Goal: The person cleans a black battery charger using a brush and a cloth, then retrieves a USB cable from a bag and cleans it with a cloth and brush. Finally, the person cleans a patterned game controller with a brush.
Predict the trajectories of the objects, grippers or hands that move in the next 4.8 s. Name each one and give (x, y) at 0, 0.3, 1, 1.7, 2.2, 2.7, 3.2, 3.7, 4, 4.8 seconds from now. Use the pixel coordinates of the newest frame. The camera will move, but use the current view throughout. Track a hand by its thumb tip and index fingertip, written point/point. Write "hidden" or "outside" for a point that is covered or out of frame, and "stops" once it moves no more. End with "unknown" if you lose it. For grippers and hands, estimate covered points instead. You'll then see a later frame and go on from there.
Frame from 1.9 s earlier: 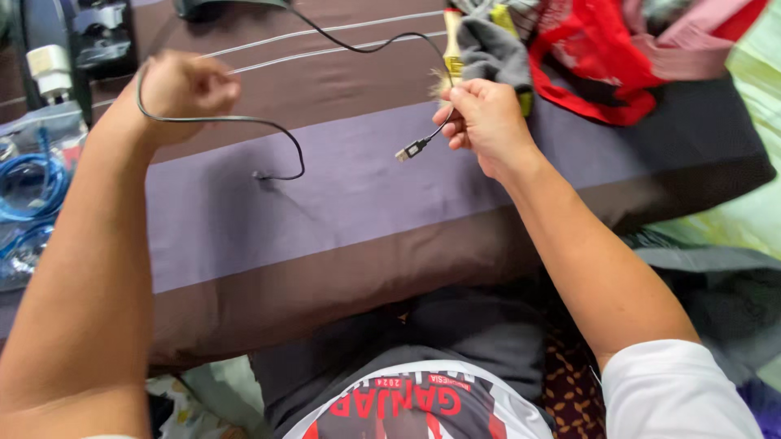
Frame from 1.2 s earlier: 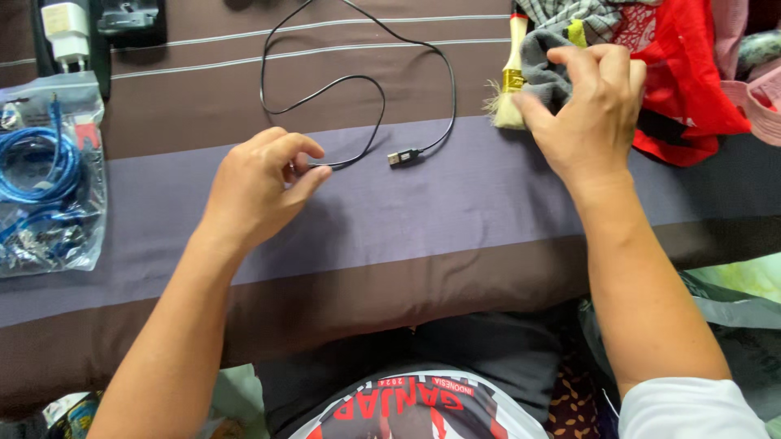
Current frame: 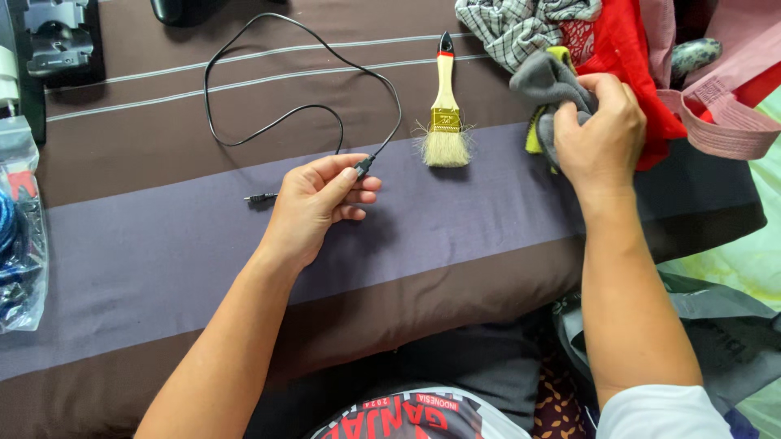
black USB cable: (305, 106) (299, 109) (238, 152) (288, 112) (254, 34) (267, 24) (244, 27) (244, 27) (244, 27) (241, 10)
gray and yellow microfiber cloth: (552, 100) (539, 147) stops
black and white checkered cloth: (519, 24) (508, 25) (334, 105) (404, 68) (316, 147) (316, 149) (307, 173) (333, 148) (343, 158) (263, 142)
left hand: (352, 169)/(367, 159) (350, 168)/(364, 151) (369, 193)/(369, 182) (327, 175)/(332, 165) (287, 150)/(293, 138) (213, 128)/(222, 121) (319, 186)/(315, 146) (294, 172)/(278, 128) (306, 172)/(318, 153) (257, 143)/(258, 132)
right hand: (563, 100)/(573, 90) (521, 61)/(552, 4) (369, 114)/(371, 103) (432, 77)/(439, 56) (317, 220)/(337, 128) (349, 197)/(338, 157) (340, 191)/(333, 167) (374, 168)/(373, 101) (354, 156)/(383, 102) (267, 140)/(268, 94)

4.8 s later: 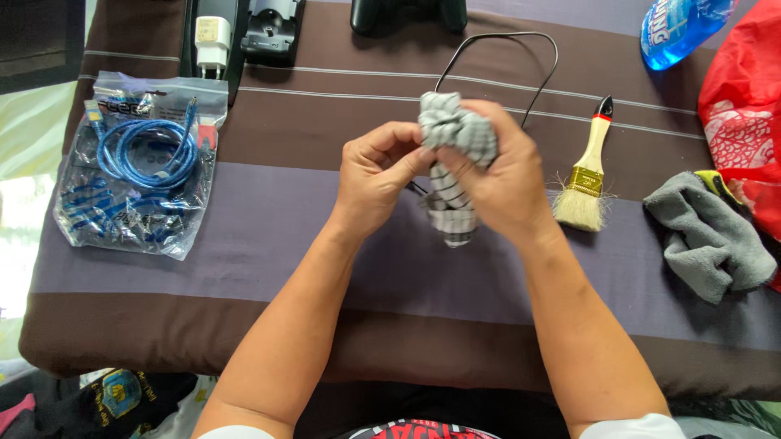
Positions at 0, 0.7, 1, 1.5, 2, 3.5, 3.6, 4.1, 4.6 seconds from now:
black USB cable: (472, 38) (482, 50) (479, 50) (477, 54) (474, 64) (411, 121) (413, 107) (384, 124) (345, 100)
black and white checkered cloth: (454, 156) (461, 151) (456, 158) (450, 155) (457, 160) (506, 208) (531, 202) (506, 205) (510, 196)
left hand: (427, 151)/(431, 142) (424, 140)/(419, 121) (435, 158)/(424, 104) (402, 124)/(392, 111) (382, 109)/(394, 106) (435, 119)/(443, 122) (383, 88)/(395, 90) (452, 136)/(459, 133) (436, 125)/(447, 120)
right hand: (439, 151)/(453, 111) (465, 156)/(470, 126) (448, 172)/(465, 126) (449, 152)/(456, 123) (454, 149)/(462, 123) (488, 163)/(465, 161) (516, 160)/(491, 145) (502, 156)/(468, 146) (495, 157)/(471, 149)

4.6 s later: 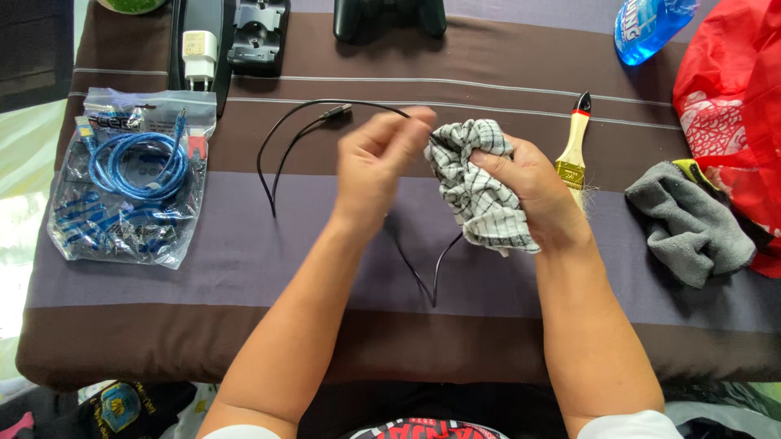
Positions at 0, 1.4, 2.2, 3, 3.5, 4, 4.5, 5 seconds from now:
black USB cable: (323, 102) (313, 149) (306, 176) (312, 162) (325, 156) (331, 160) (328, 164) (322, 164)
black and white checkered cloth: (480, 185) (485, 185) (652, 102) (650, 119) stops
wooden-handled paintbrush: (572, 159) (572, 159) (572, 159) (583, 120) (594, 132) (605, 130) (591, 131) (560, 143)
left hand: (414, 123)/(425, 118) (403, 119)/(416, 122) (447, 169)/(422, 178) (436, 135)/(442, 138) (421, 117)/(433, 146) (437, 138)/(446, 132) (452, 152)/(457, 136) (437, 143)/(445, 141)
right hand: (473, 152)/(450, 146) (482, 158)/(455, 139) (579, 135)/(616, 115) (546, 124)/(568, 104) (560, 135)/(587, 123) (583, 134)/(604, 120) (558, 135)/(579, 112) (537, 145)/(553, 126)

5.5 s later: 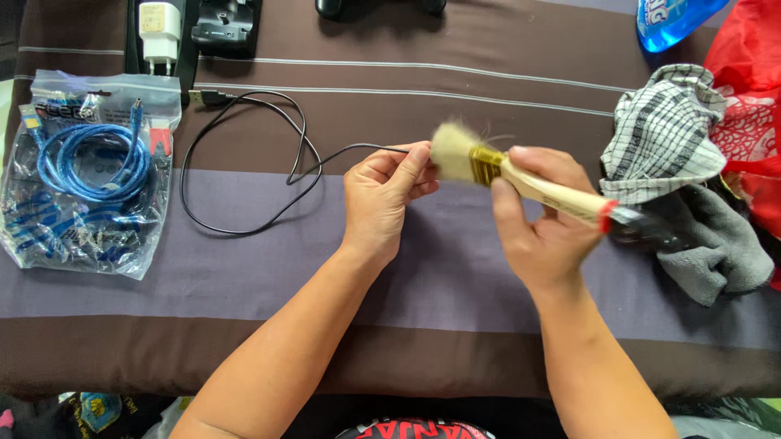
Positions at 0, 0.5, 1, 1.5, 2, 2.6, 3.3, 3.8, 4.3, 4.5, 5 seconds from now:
black USB cable: (293, 171) (296, 174) (257, 163) (300, 148) (388, 199) (412, 244) (413, 263) (402, 289) (398, 289) (398, 289) (402, 282)
wooden-handled paintbrush: (531, 183) (590, 154) (580, 153) (556, 155) (562, 145) (572, 153) (607, 161) (541, 180) (578, 154) (589, 157) (580, 165)
left hand: (418, 149)/(429, 150) (456, 211)/(447, 244) (195, 106)/(190, 133) (348, 139)/(340, 140) (404, 131)/(362, 112) (447, 176)/(441, 156) (419, 152)/(437, 133) (437, 171)/(460, 158) (433, 170)/(456, 148) (432, 167)/(455, 147) (427, 159)/(444, 135)
right hand: (515, 173)/(536, 149) (562, 145)/(582, 123) (562, 151)/(577, 129) (538, 154)/(547, 137) (558, 141)/(551, 122) (541, 156)/(550, 128) (582, 155)/(591, 129) (510, 179)/(517, 147) (545, 152)/(562, 123) (562, 151)/(577, 127) (549, 162)/(564, 129)

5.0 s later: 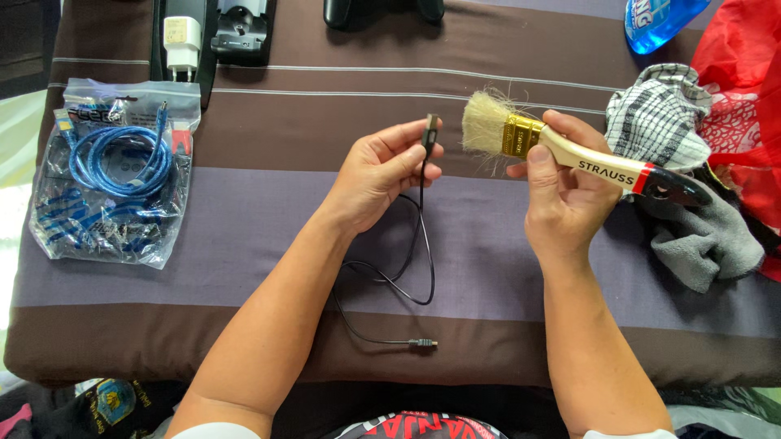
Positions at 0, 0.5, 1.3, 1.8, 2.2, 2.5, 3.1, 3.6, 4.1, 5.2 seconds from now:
wooden-handled paintbrush: (565, 149) (563, 145) (547, 141) (546, 140) (550, 139) (551, 139) (551, 141) (545, 146) (559, 138) (561, 141)
right hand: (536, 147)/(550, 116) (538, 140)/(547, 113) (523, 138)/(525, 115) (522, 139)/(527, 114) (525, 137)/(530, 112) (527, 136)/(532, 109) (524, 141)/(529, 113) (521, 144)/(525, 118) (534, 136)/(537, 114) (525, 141)/(536, 109)

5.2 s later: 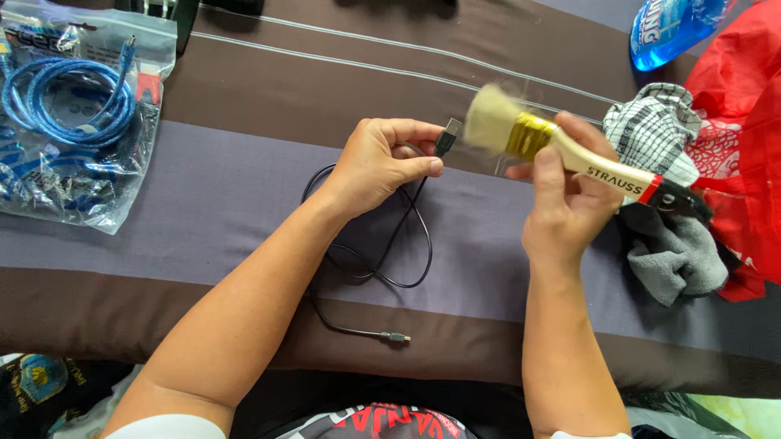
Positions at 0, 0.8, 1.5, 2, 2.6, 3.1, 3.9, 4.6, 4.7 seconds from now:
black USB cable: (384, 250) (388, 250) (389, 249) (383, 243) (380, 244) (362, 230) (374, 166) (392, 169) (382, 165)
wooden-handled paintbrush: (571, 154) (570, 154) (569, 155) (561, 160) (577, 134) (544, 132) stops
left hand: (439, 165)/(445, 138) (436, 154)/(443, 111) (431, 149)/(444, 117) (425, 150)/(444, 116) (411, 143)/(413, 111) (337, 159)/(338, 135) (343, 104)/(344, 97) (389, 138)/(375, 108) (378, 121)/(358, 123)
right hand: (537, 148)/(552, 118) (548, 146)/(559, 120) (546, 149)/(557, 123) (534, 152)/(546, 123) (565, 129)/(561, 134) (499, 160)/(510, 171) (425, 128)/(441, 91) (404, 120)/(392, 131) (408, 105)/(385, 117)

